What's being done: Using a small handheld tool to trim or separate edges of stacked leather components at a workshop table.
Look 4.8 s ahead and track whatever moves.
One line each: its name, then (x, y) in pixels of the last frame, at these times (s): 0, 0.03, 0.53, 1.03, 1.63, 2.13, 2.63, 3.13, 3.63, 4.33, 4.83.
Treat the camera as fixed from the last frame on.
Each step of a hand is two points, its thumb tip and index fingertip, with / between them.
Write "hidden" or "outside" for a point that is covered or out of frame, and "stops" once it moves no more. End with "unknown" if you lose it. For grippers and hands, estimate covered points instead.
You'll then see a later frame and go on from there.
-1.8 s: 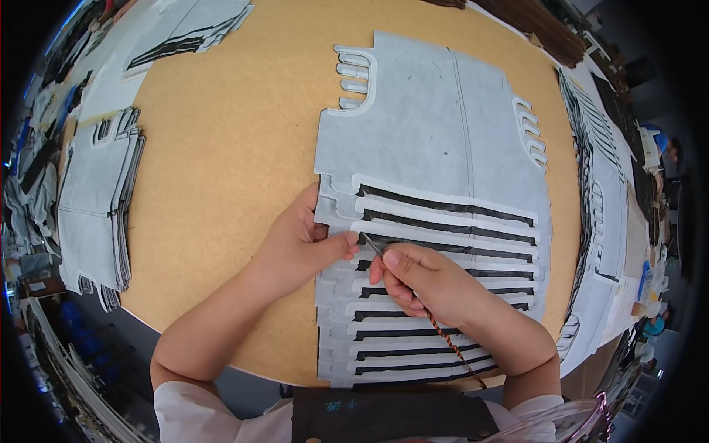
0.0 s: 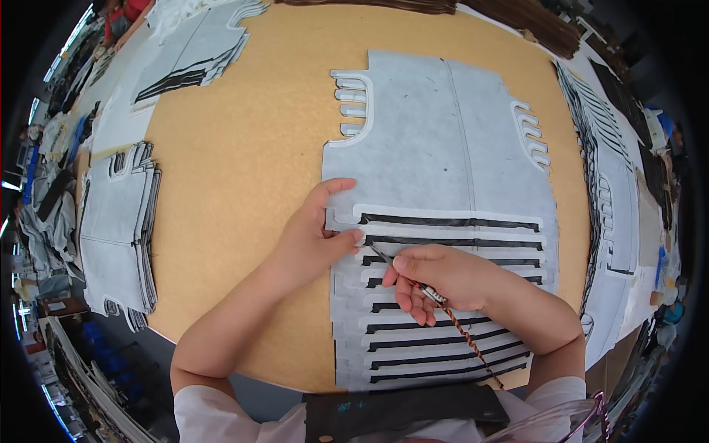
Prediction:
metal thread snips with braided cord: (397, 266) (397, 264) (393, 253) (392, 254) (396, 253) (408, 227) (388, 243) (384, 236) (383, 233) (383, 232) (380, 227)
left hand: (358, 232)/(349, 185) (358, 232)/(351, 184) (358, 232)/(356, 176) (360, 235)/(359, 179) (347, 234)/(345, 180) (333, 211)/(316, 170) (354, 212)/(328, 152) (350, 210)/(331, 158) (353, 210)/(333, 157) (352, 211)/(335, 157) (351, 206)/(331, 151)
right hand: (395, 256)/(392, 285) (393, 259)/(390, 287) (394, 250)/(386, 279) (394, 255)/(390, 280) (399, 255)/(391, 278) (410, 219)/(393, 248) (390, 241)/(382, 268) (385, 232)/(379, 261) (384, 229)/(379, 256) stops

